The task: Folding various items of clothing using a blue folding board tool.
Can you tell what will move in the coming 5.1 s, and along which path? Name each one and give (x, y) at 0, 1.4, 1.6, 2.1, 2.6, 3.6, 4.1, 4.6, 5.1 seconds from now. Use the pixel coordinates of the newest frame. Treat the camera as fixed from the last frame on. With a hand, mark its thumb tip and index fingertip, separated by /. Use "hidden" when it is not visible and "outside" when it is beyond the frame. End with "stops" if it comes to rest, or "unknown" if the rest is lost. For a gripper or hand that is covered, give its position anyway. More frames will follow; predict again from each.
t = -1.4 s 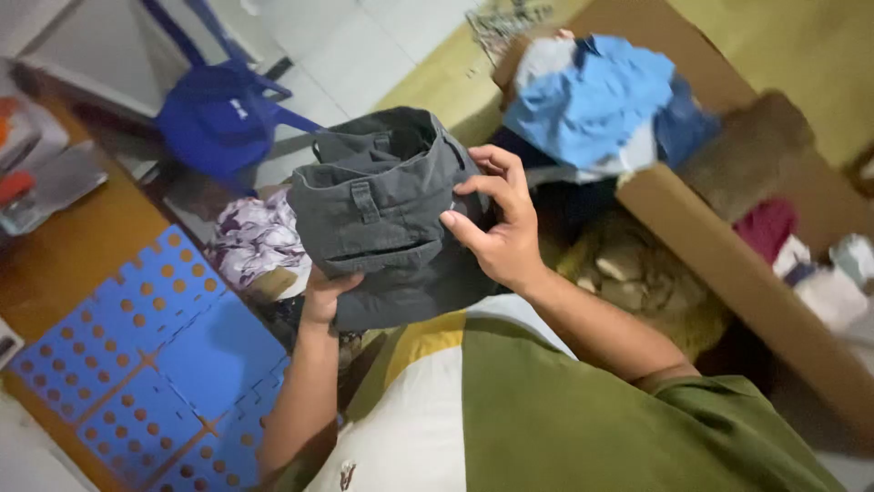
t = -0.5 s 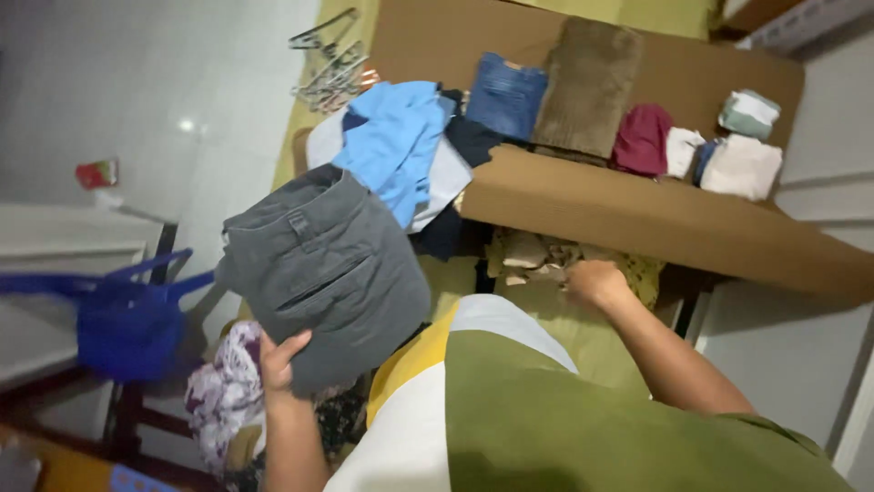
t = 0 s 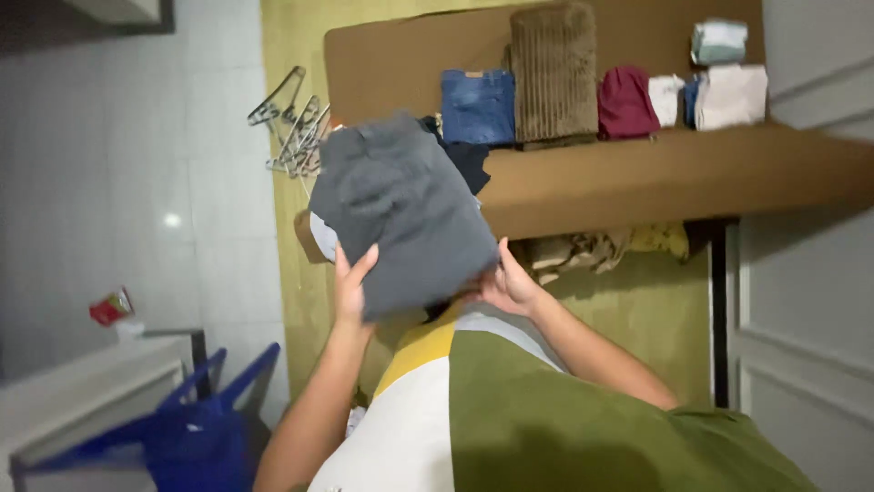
folded gray trousers: (403, 216) (478, 86) (475, 96) stops
light blue cloth: hidden (382, 208) (383, 208) (383, 215) (390, 202) (412, 329) (530, 273) (667, 229) (602, 239)
left hand: (374, 252)/(354, 224) (394, 187)/(377, 170) (397, 188)/(378, 170) (399, 200)/(383, 177) (400, 181)/(376, 166) (407, 345)/(405, 338) (521, 341)/(487, 305) (507, 236)/(515, 215) (750, 220)/(729, 210)
right hand: (502, 240)/(457, 249) (467, 116)/(486, 136) (446, 154)/(458, 158) (471, 145)/(475, 143) (403, 165)/(409, 158) (457, 382)/(432, 328) (598, 252)/(581, 240) outside/(869, 175) (642, 262)/(664, 205)

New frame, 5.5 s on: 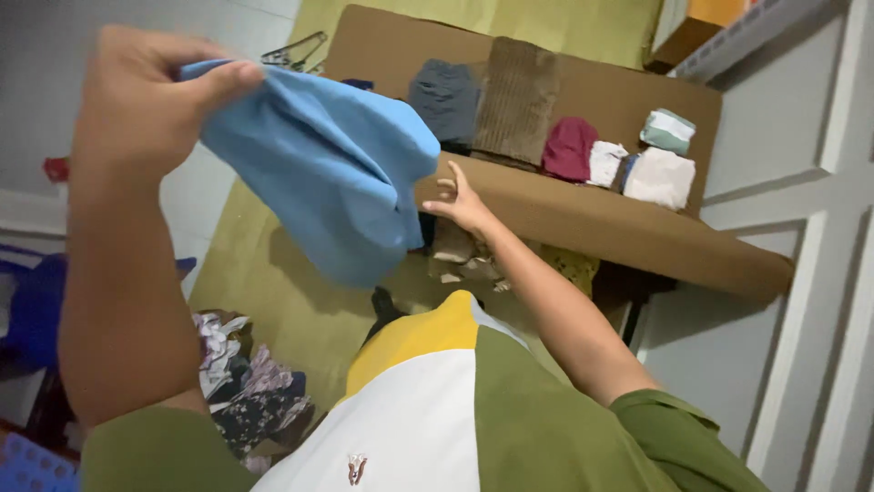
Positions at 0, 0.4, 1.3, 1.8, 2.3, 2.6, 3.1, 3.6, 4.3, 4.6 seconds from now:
light blue cloth: (335, 164) (197, 216) (190, 162) (208, 139) (94, 192) (137, 211) (269, 272) (380, 215) (526, 254) (475, 277)
left hand: (256, 76)/(242, 74) outside outside (27, 93)/(15, 89) outside outside (95, 280)/(113, 269) (279, 175)/(284, 172) (474, 287)/(486, 264) (424, 288)/(446, 278)
right hand: (429, 203)/(451, 161) (356, 166)/(350, 139) (358, 75)/(360, 78) (393, 83)/(379, 83) (286, 200)/(291, 207) (347, 153)/(358, 161) (487, 350)/(491, 352) (546, 266)/(543, 273) (491, 312)/(494, 276) (540, 269)/(530, 253)

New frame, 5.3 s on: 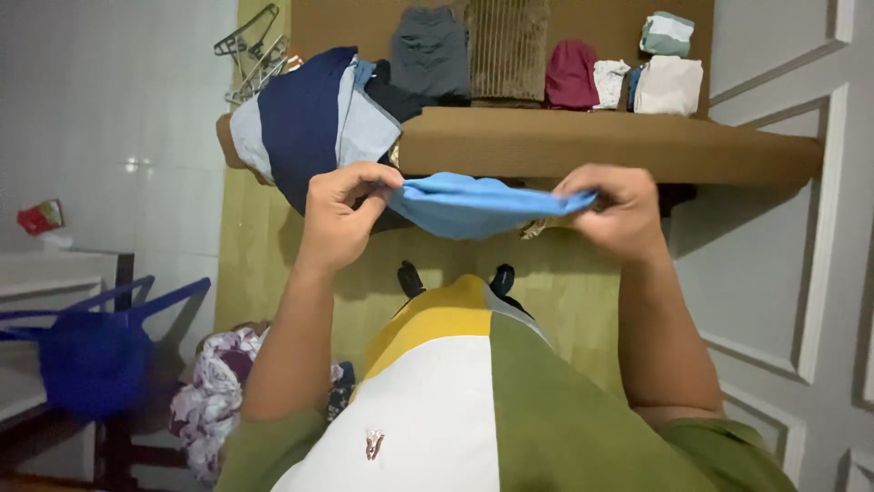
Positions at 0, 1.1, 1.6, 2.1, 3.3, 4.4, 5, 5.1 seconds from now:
light blue cloth: (478, 205) (476, 201) (490, 212) (507, 240) (501, 271) (505, 148) (449, 220) (453, 193)
left hand: (387, 192)/(395, 184) (385, 204)/(430, 231) (459, 193)/(463, 178) (464, 261)/(452, 243) (448, 266)/(463, 258) (478, 157)/(480, 140) (432, 203)/(433, 187) (424, 189)/(424, 168)
right hand: (573, 208)/(563, 197) (535, 218)/(500, 213) (527, 226)/(531, 205) (548, 282)/(545, 273) (541, 308)/(534, 298) (560, 176)/(574, 154) (496, 218)/(497, 227) (514, 198)/(514, 211)

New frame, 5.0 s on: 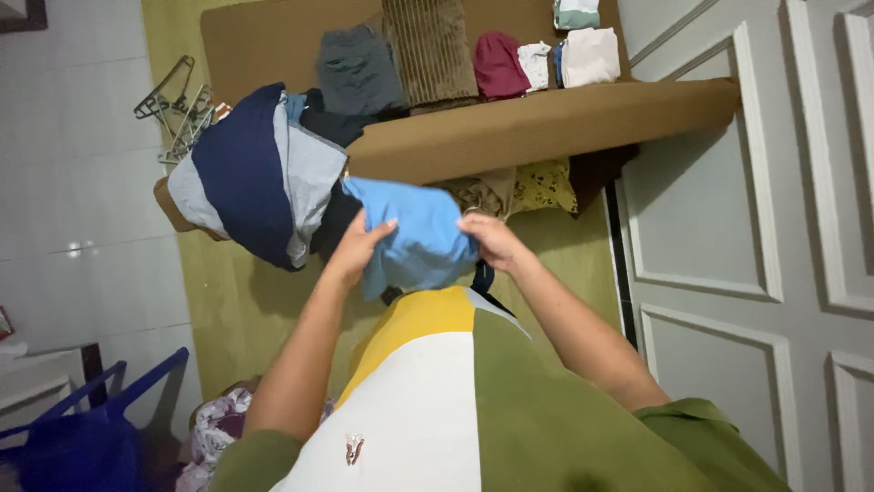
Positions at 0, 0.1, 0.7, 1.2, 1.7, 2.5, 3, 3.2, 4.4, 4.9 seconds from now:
light blue cloth: (414, 235) (411, 209) (433, 174) (477, 284) (476, 296) (508, 221) (544, 156) (563, 109) (535, 29) (502, 56)
left hand: (393, 223)/(391, 207) (382, 212)/(376, 191) (388, 165)/(390, 164) (437, 297)/(431, 298) (446, 296)/(448, 287) (469, 232)/(460, 239) (510, 190)/(507, 191) (524, 140)/(524, 144) (527, 41)/(509, 44) (485, 90)/(478, 96)
right hand: (459, 222)/(462, 231) (471, 200)/(474, 211) (484, 169)/(489, 144) (515, 319)/(518, 298) (506, 300)/(522, 279) (546, 247)/(537, 230) (587, 147)/(579, 140) (607, 67)/(590, 69) (562, 41)/(560, 30) (563, 41)/(560, 39)

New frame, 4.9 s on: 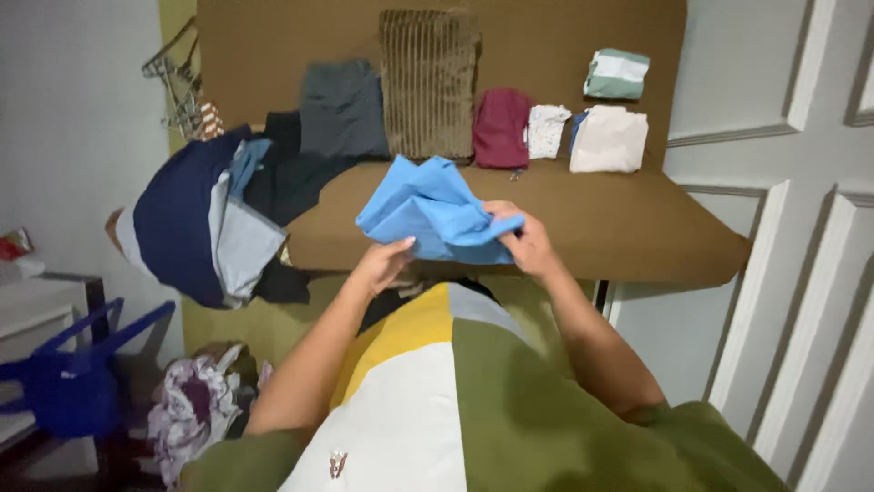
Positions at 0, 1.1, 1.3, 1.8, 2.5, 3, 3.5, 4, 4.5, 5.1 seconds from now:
light blue cloth: (434, 212) (416, 244) (410, 241) (416, 245) (419, 246) (422, 242) (490, 168) (500, 118) stops
left hand: (410, 240)/(416, 227) (382, 244)/(389, 236) (371, 259)/(373, 255) (380, 218)/(380, 227) (380, 232)/(357, 218) (396, 210)/(396, 212) (355, 196)/(349, 193) (294, 337)/(297, 338) (314, 338)/(312, 339) (225, 304)/(200, 306)
right hand: (493, 230)/(493, 224) (414, 263)/(404, 225) (415, 264)/(405, 248) (417, 234)/(427, 221) (438, 226)/(468, 217) (435, 252)/(441, 243) (499, 175)/(504, 169) (511, 183)/(515, 191) (499, 214)/(500, 212) (427, 208)/(425, 209)

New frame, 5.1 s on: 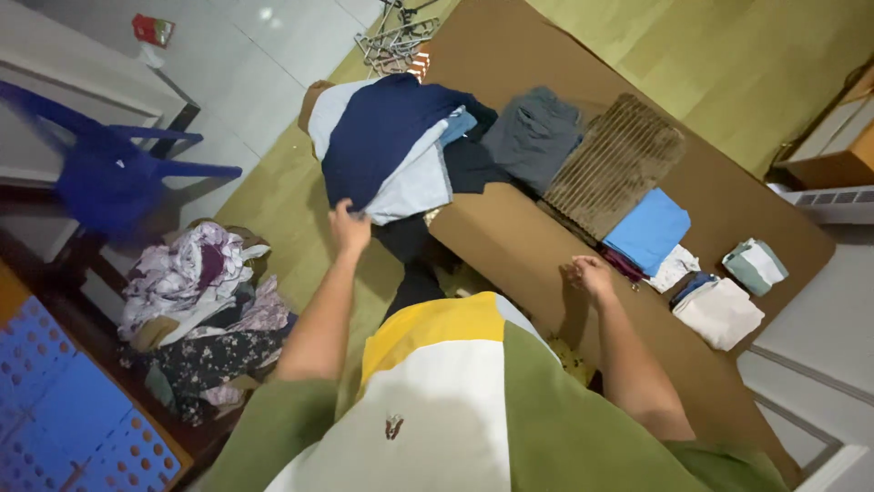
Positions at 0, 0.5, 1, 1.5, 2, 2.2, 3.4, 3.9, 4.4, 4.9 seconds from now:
navy blue pants: (382, 134) (393, 136) (352, 98) (449, 135) (580, 311) (559, 326) (386, 326) (449, 346) outside outside
left hand: (370, 215)/(347, 201) (352, 183)/(338, 181) (339, 116)/(331, 121) (407, 188)/(419, 134) (488, 332)/(510, 320) (482, 369)/(511, 360) (206, 251)/(171, 216) outside (241, 490)/(222, 446) (414, 480)/(414, 467)
right hand: (577, 260)/(573, 259) (511, 240)/(508, 241) (408, 197)/(420, 172) (496, 153)/(479, 137) (679, 376)/(676, 320) (625, 400)/(648, 404) outside unknown

